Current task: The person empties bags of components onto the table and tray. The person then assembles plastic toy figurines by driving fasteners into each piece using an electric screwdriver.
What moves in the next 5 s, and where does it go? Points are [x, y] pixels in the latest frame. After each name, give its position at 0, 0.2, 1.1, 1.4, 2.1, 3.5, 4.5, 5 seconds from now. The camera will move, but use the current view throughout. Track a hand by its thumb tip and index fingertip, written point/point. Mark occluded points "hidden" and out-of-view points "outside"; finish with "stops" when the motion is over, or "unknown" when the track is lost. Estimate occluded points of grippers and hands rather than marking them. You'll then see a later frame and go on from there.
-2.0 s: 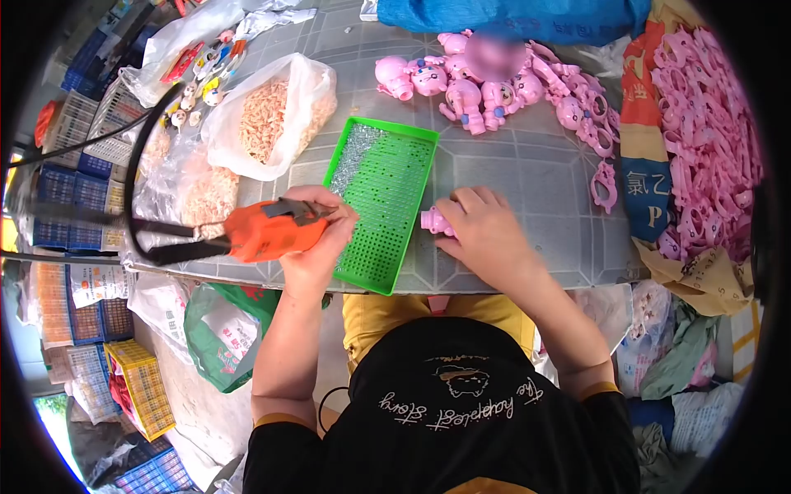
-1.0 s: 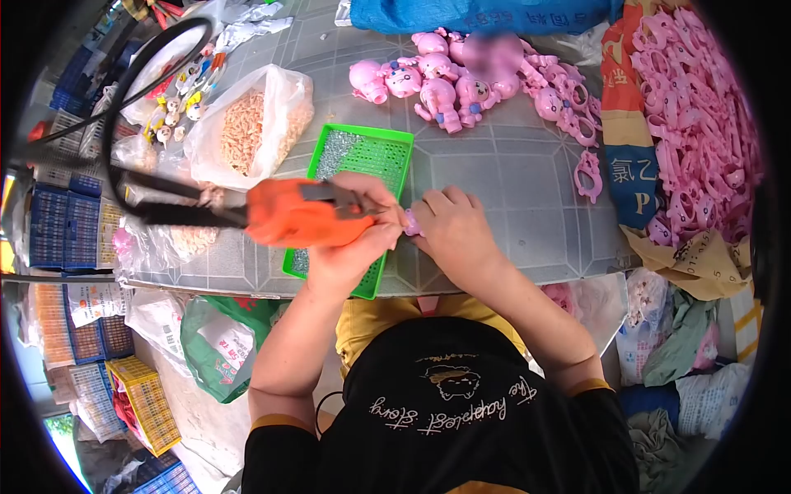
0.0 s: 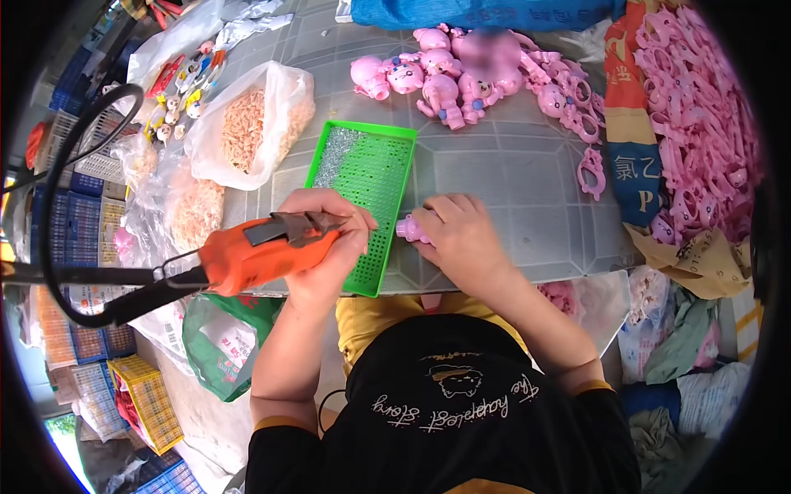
orange electric screwdriver: [272, 251] [301, 225] [271, 228] [274, 232] [281, 239] [287, 217] [272, 238] [294, 229]
pink toy figurine: [424, 228] [424, 229] [441, 230] [442, 223] [430, 217] [427, 225] stops
left hand: [361, 230]/[340, 204] [389, 219]/[372, 187] [342, 225]/[327, 201] [341, 228]/[326, 202] [345, 231]/[333, 208] [366, 221]/[352, 195] [369, 223]/[349, 193] [378, 218]/[360, 187]
right hand: [426, 246]/[422, 218] [427, 242]/[425, 223] [454, 253]/[435, 237] [437, 235]/[457, 193] [431, 240]/[428, 194] [419, 244]/[418, 205] stops

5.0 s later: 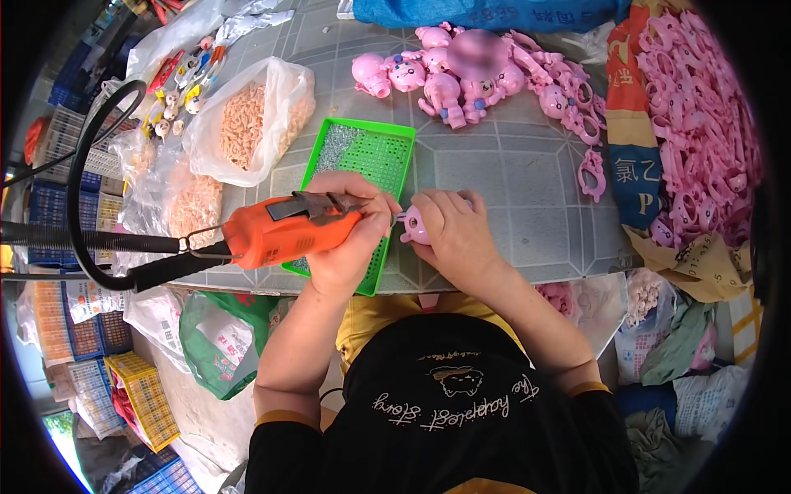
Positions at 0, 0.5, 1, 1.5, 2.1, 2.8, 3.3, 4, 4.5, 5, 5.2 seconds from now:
orange electric screwdriver: [294, 227] [277, 235] [283, 234] [304, 218] [247, 221] [238, 261] [236, 263] [246, 263] [254, 251] stops
pink toy figurine: [428, 224] [429, 222] [427, 223] [427, 223] [479, 234] hidden hidden hidden hidden hidden hidden
pink toy figurine: [562, 107] [562, 107] [562, 107] [562, 107] [562, 107] [562, 107] [562, 107] [554, 100] [465, 188] [469, 214] [465, 215]
pink plastic ring-shaped frame: [592, 174] [592, 174] [592, 174] [592, 174] [592, 174] [604, 171] [601, 135] [592, 130] [586, 127] stops
left hand: [380, 217]/[362, 186] [372, 221]/[349, 187] [374, 220]/[354, 189] [390, 215]/[378, 191] [345, 216]/[321, 179] [309, 249]/[288, 220] [308, 252]/[286, 226] [316, 258]/[293, 233] [314, 250]/[293, 225] [320, 260]/[294, 225] [328, 264]/[300, 220]
right hand: [416, 239]/[418, 202] [420, 242]/[408, 210] [418, 240]/[418, 200] [420, 240]/[418, 200] [469, 249]/[477, 214] [583, 220]/[588, 201] [592, 152]/[593, 142] [549, 119]/[565, 80] [475, 212]/[474, 165] [473, 235]/[481, 181] [460, 236]/[459, 197]

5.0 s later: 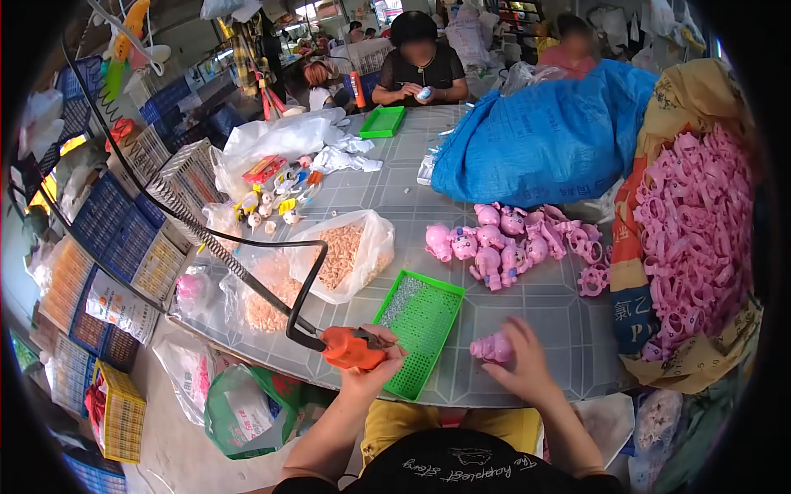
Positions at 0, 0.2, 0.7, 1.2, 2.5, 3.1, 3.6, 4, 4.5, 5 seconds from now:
orange electric screwdriver: [353, 348] [358, 346] [355, 327] [360, 333] [407, 335] [388, 331] [391, 334] [390, 333] [405, 322] [433, 306]
pink toy figurine: [493, 348] [490, 350] [469, 357] [464, 354] [465, 355] [462, 354] stops
left hand: [399, 359]/[388, 336] [405, 361]/[393, 333] [401, 340]/[389, 321] [400, 342]/[395, 326] [453, 350]/[447, 336] [430, 341]/[426, 324] [431, 342]/[427, 325] [433, 344]/[428, 326] [454, 333]/[449, 314] [465, 330]/[462, 316]
right hand: [494, 363]/[503, 327] [485, 364]/[488, 337] [465, 366]/[470, 349] [458, 362]/[463, 346] stops

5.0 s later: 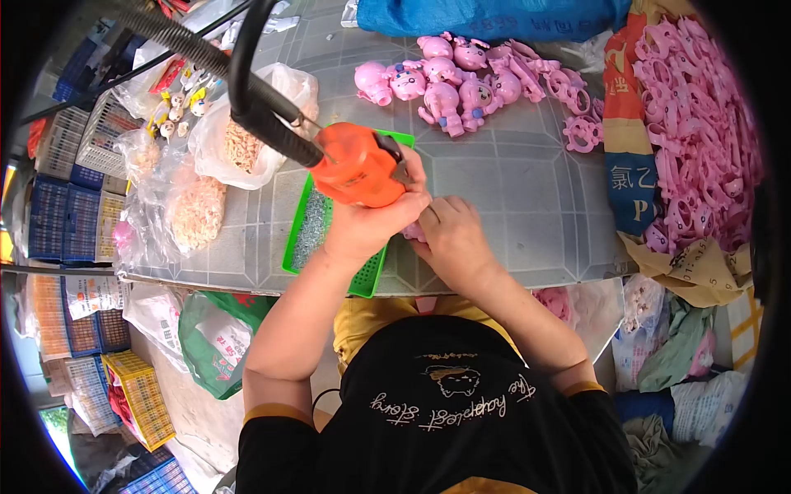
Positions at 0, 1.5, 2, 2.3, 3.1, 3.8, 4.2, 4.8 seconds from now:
orange electric screwdriver: [360, 165] [305, 221] [355, 178] [300, 203] [291, 213] [308, 200] [308, 202] [292, 191]
pink toy figurine: [419, 231] [432, 214] [433, 217] [430, 216] [431, 218] [433, 217] [433, 218] [441, 216]
left hand: [417, 198]/[408, 175] [391, 220]/[379, 186] [416, 208]/[409, 183] [367, 210]/[355, 182] [363, 214]/[350, 186] [392, 202]/[377, 174] [392, 204]/[379, 176] [384, 197]/[368, 164]
right hand: [420, 241]/[421, 223] [425, 226]/[431, 192] [424, 229]/[426, 196] [422, 238]/[419, 203] [422, 236]/[421, 198] [423, 235]/[422, 197] [423, 235]/[423, 197] [429, 235]/[434, 195]

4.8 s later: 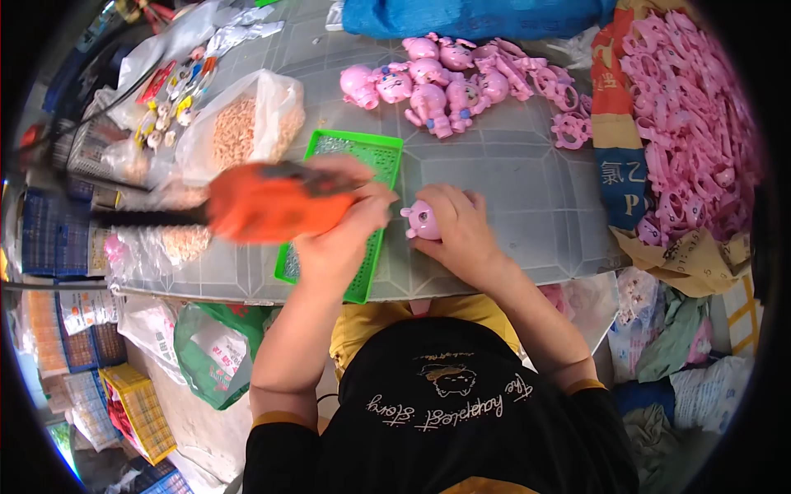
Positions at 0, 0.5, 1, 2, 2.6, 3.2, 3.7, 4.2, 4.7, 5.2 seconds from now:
orange electric screwdriver: [281, 201] [230, 250] [250, 266] [255, 234] [252, 266] [316, 218] [268, 223] [273, 225] [288, 233] [387, 190]
pink toy figurine: [430, 107] [430, 107] [431, 105] [413, 231] [418, 226] [423, 225] [411, 240] [409, 242] [412, 239] hidden
left hand: [374, 204]/[356, 171] [302, 238]/[281, 212] [312, 260]/[291, 235] [321, 234]/[308, 207] [346, 241]/[325, 217] [398, 230]/[389, 211] [340, 225]/[326, 198] [339, 225]/[325, 198] [378, 227]/[364, 198] [410, 225]/[400, 183]
right hand: [421, 238]/[424, 198] [566, 340]/[567, 313] [432, 142]/[450, 126] [418, 242]/[413, 218] [417, 239]/[423, 219] [418, 239]/[422, 225] [416, 253]/[412, 228] [413, 256]/[409, 231] [415, 255]/[411, 229] [410, 257]/[391, 226]

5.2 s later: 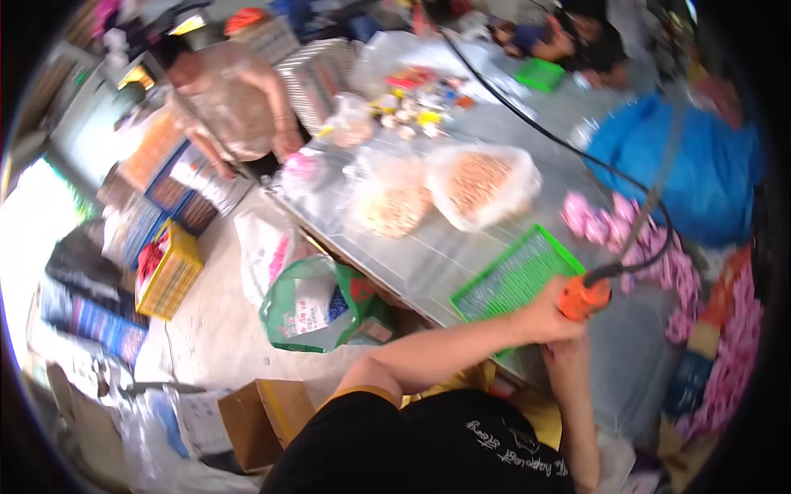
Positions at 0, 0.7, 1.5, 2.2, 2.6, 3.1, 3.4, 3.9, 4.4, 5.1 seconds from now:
orange electric screwdriver: [583, 298] [586, 284] [492, 255] [481, 264] [483, 273] [523, 304] [540, 303] [517, 282] [517, 287] [513, 288]
left hand: [582, 325]/[591, 299] [587, 311]/[588, 293] [524, 293]/[521, 264] [513, 288]/[516, 270] [525, 295]/[527, 275] [561, 330]/[568, 311] [568, 334]/[573, 320] [550, 313]/[555, 293] [550, 315]/[554, 297] [559, 314]/[563, 293]
right hand: [549, 349]/[556, 322] [546, 348]/[556, 322] [566, 347]/[596, 328] [551, 350]/[570, 321] stops

